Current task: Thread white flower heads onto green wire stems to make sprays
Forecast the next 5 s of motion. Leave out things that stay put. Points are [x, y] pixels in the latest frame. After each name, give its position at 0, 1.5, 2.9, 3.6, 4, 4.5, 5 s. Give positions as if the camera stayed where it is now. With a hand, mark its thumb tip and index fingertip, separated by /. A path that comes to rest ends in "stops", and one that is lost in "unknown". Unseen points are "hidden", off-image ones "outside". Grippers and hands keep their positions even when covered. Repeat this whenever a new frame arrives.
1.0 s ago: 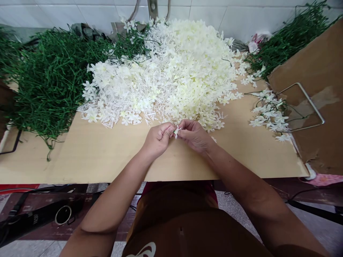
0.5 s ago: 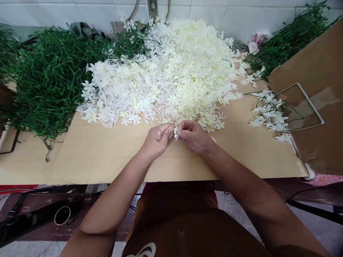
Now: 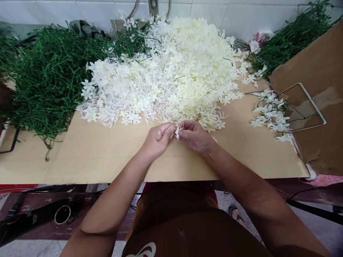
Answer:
left hand: [180, 125]/[170, 140] [161, 118]/[165, 125] [156, 112]/[149, 119] [162, 117]/[157, 123] [161, 121]/[157, 126] [167, 121]/[161, 124] [167, 120]/[162, 123]
right hand: [177, 134]/[178, 131] [242, 94]/[239, 92] [161, 106]/[168, 110] [165, 113]/[167, 117] [168, 114]/[173, 112] [173, 113]/[171, 119] [169, 119]/[170, 120]

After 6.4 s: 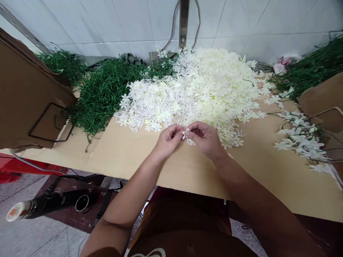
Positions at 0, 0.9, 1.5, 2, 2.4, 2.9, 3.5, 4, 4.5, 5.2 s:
white flower head: [185, 133] [195, 128] [194, 130] [195, 134] [192, 135] [191, 136] [190, 139] [187, 141] [191, 139] [203, 129]
green wire stem: hidden hidden hidden [182, 152] [180, 153] [179, 153] [179, 154] [178, 154] [180, 154] [185, 126]
left hand: [189, 130]/[183, 133] [121, 106]/[118, 110] [158, 101]/[150, 107] [193, 134]/[185, 137] [192, 134]/[183, 138] [193, 135]/[184, 139] [195, 139]/[185, 142] [192, 141]/[183, 142] [195, 137]/[185, 143] [181, 119]/[184, 132]
right hand: [181, 135]/[185, 131] [190, 129]/[196, 129] [191, 130]/[195, 130] [197, 132]/[197, 135] [194, 134]/[196, 137] [190, 137]/[195, 137] [189, 139]/[192, 140] [183, 143]/[191, 142] [191, 140]/[193, 140] [198, 130]/[203, 131]

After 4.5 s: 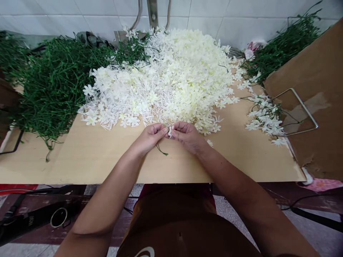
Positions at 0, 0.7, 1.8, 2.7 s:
white flower head: [170, 131] [180, 119] [164, 140] [168, 133]
green wire stem: [160, 148] [162, 118] [155, 138] [158, 135]
left hand: [174, 129]/[165, 136] [156, 110]/[163, 124] [154, 125]/[160, 127] [166, 119]/[161, 121]
right hand: [169, 132]/[173, 131] [175, 121]/[181, 121] [163, 106]/[160, 108] [162, 125]/[165, 122]

